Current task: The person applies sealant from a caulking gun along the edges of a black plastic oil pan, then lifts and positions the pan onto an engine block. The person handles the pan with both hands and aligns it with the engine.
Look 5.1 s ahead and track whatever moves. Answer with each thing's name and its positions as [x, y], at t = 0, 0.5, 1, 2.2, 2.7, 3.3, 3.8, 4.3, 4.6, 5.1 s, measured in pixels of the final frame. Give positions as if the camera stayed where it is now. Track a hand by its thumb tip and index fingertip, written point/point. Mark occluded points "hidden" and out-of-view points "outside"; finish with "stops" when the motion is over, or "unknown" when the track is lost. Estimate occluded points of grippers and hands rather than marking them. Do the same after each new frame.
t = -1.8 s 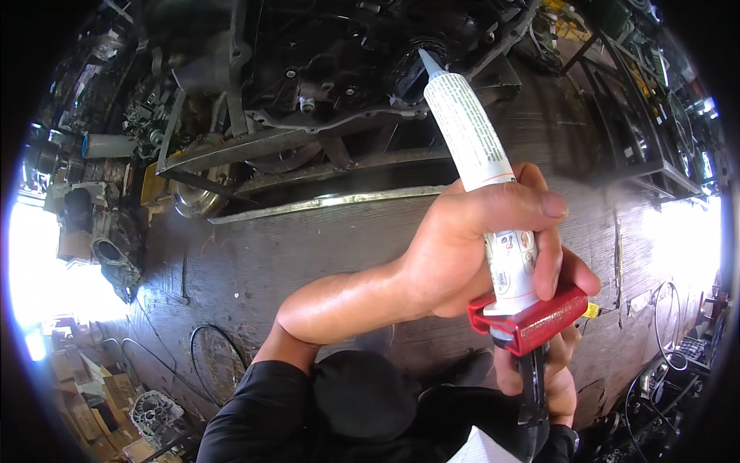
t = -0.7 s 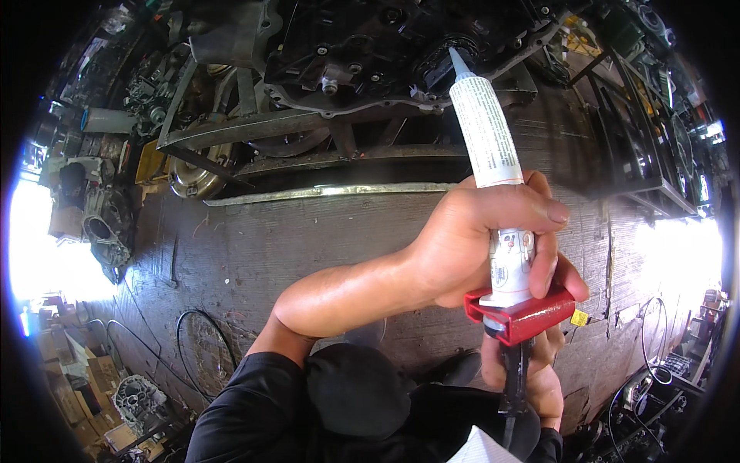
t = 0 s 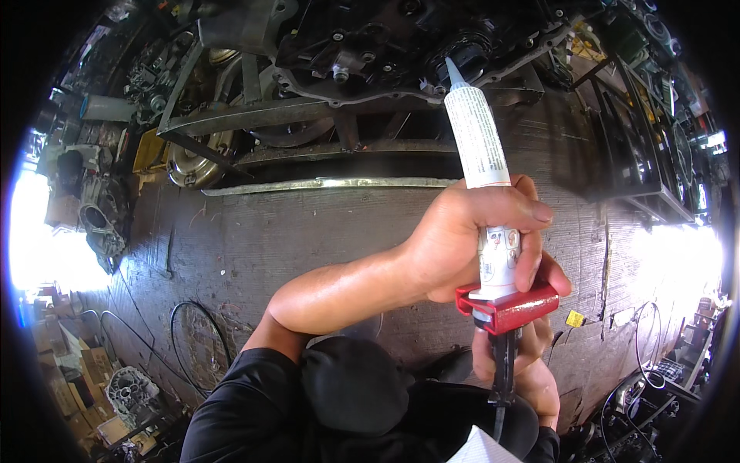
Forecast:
red and black caulking gun with white sealant tube: [499, 284] [487, 282] [479, 278] [467, 285] [480, 282] [507, 290] [686, 307] hidden hidden hidden
left hand: [532, 205]/[526, 221] [516, 206]/[507, 220] [504, 211]/[497, 219] [498, 215]/[496, 223] [508, 218]/[501, 227] [554, 229]/[537, 233] [706, 235]/[702, 251] unknown
right hand: [479, 324]/[487, 290] [480, 329]/[483, 296] [480, 323]/[479, 290] [465, 324]/[479, 286] [474, 324]/[488, 279] [492, 311]/[498, 275] [629, 445]/[657, 343] unknown

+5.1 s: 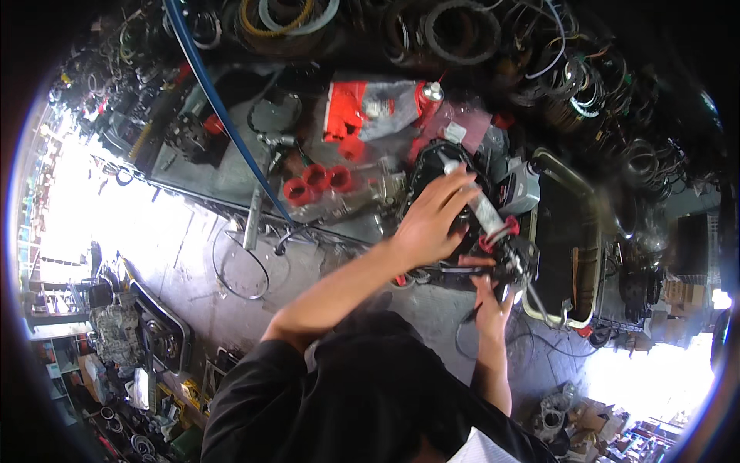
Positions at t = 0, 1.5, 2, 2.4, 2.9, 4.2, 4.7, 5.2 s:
red and black caulking gun with white sealant tube: [495, 229] [484, 196] [480, 194] [478, 193] [475, 191] [476, 188] stops
left hand: [462, 227]/[475, 193] [472, 210]/[492, 191] [470, 204]/[488, 186] [469, 203]/[487, 186] [464, 202]/[483, 185] [465, 200]/[484, 182] [460, 198]/[480, 181] [456, 198]/[478, 178]
right hand: [483, 274]/[477, 261] [456, 223]/[462, 218] [452, 221]/[459, 217] [450, 220]/[455, 219] [447, 218]/[454, 216] [449, 215]/[454, 212] stops

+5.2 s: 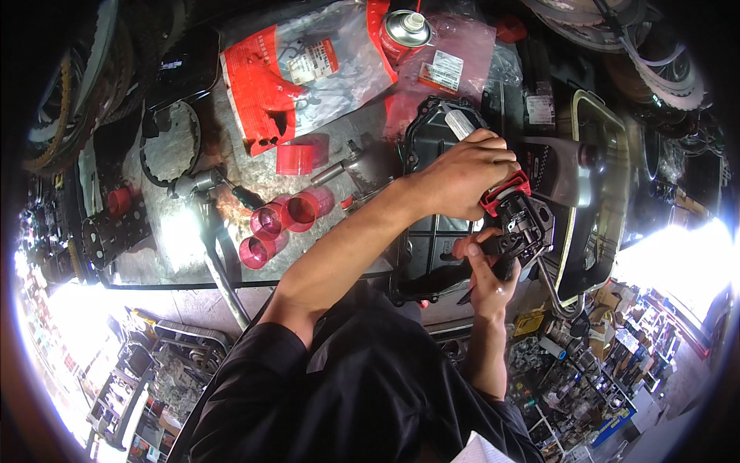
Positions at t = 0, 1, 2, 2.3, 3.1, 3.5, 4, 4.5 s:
red and black caulking gun with white sealant tube: [502, 189] [495, 197] [489, 209] [486, 214] [483, 233] [485, 242] [488, 250] [483, 255]
left hand: [477, 206]/[508, 174] [474, 216]/[506, 182] [466, 228]/[497, 194] [464, 232]/[493, 199] [465, 245]/[493, 217] [466, 254]/[494, 228] [467, 263]/[496, 236] [463, 265]/[490, 242]
right hand: [468, 246]/[475, 242] [465, 257]/[472, 253] [458, 269]/[467, 267] [456, 274]/[467, 271] [454, 291]/[464, 285] [455, 297]/[466, 294] [457, 303]/[466, 300] [454, 308]/[462, 305]

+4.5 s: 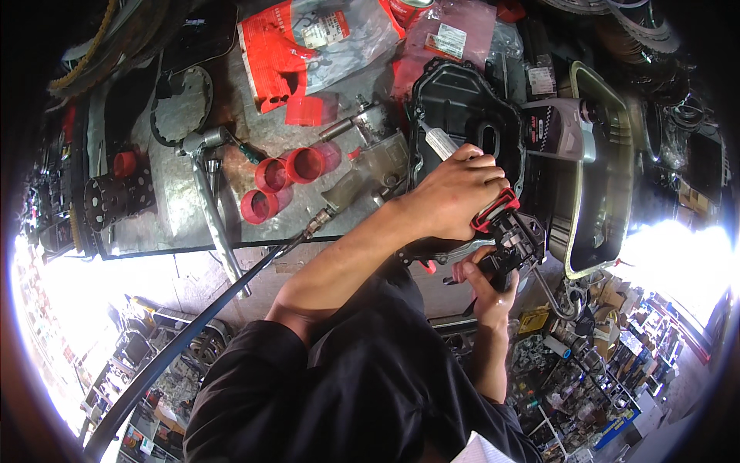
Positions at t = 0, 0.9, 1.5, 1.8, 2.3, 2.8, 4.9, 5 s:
red and black caulking gun with white sealant tube: [493, 207] [489, 226] [488, 243] [489, 247] [488, 254] [485, 259] [483, 300] [483, 300]
left hand: [472, 219]/[499, 192] [470, 233]/[500, 209] [463, 252]/[495, 225] [467, 254]/[497, 231] [467, 261]/[494, 237] [464, 267]/[492, 242] [467, 307]/[488, 284] [466, 308]/[487, 285]
right hand: [464, 266]/[473, 262] [463, 283]/[471, 282] [464, 295]/[470, 296] [464, 300]/[470, 300] [462, 307]/[469, 305] [461, 311]/[468, 310] [460, 349]/[469, 339] [460, 349]/[469, 339]

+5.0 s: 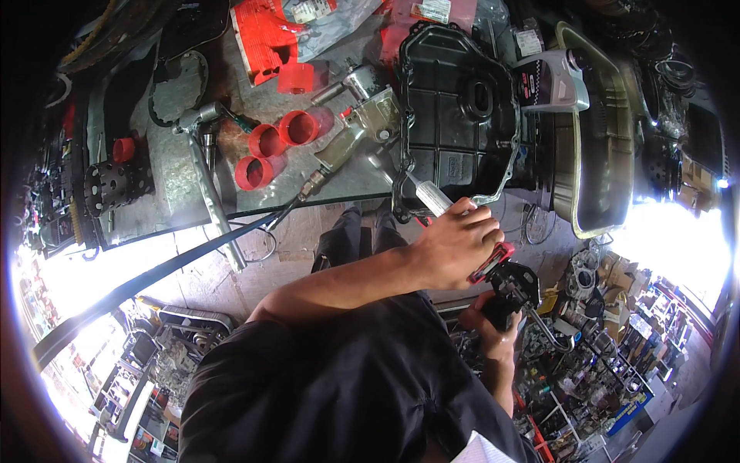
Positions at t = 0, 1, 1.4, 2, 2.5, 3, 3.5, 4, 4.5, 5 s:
red and black caulking gun with white sealant tube: [489, 259] [485, 272] [487, 279] [491, 292] [495, 296] [501, 299] [507, 301] [515, 296] [522, 288] [530, 290]
left hand: [471, 268]/[492, 240] [478, 293]/[485, 253] [482, 297]/[487, 261] [482, 305]/[490, 277] [492, 309]/[497, 282] [496, 308]/[505, 284] [501, 310]/[516, 285] [505, 306]/[523, 283] [511, 298]/[531, 276] [524, 297]/[538, 278]
right hand: [468, 316]/[477, 305] [469, 325]/[477, 317] [472, 333]/[478, 325] [475, 346]/[479, 330] [480, 352]/[483, 330] [480, 350]/[490, 336] [481, 349]/[493, 340] [490, 346]/[501, 331] [496, 337]/[508, 325] [502, 337]/[512, 326]

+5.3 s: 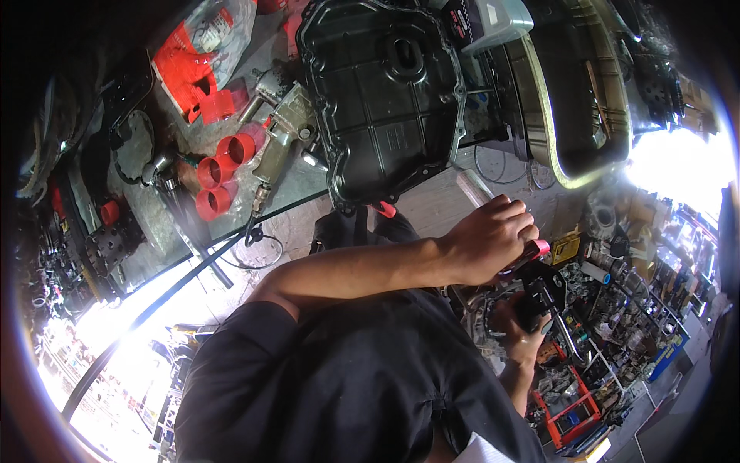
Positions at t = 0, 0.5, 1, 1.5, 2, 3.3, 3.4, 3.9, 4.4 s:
red and black caulking gun with white sealant tube: [520, 253] [526, 242] [533, 226] [537, 210] [537, 199] [537, 173] [538, 169] [536, 153] [533, 135]
left hand: [518, 261]/[524, 243] [514, 257]/[531, 228] [520, 233]/[536, 212] [530, 209]/[539, 194] [525, 205]/[540, 187] [518, 184]/[541, 161] [517, 181]/[542, 158] [515, 165]/[540, 142] [504, 147]/[538, 123]
right hand: [498, 309]/[510, 292] [504, 302]/[517, 284] [509, 287]/[524, 271] [514, 270]/[528, 259] [512, 263]/[519, 250] [513, 235]/[521, 226] [514, 231]/[521, 223] [512, 214]/[520, 208] [509, 196]/[518, 190]

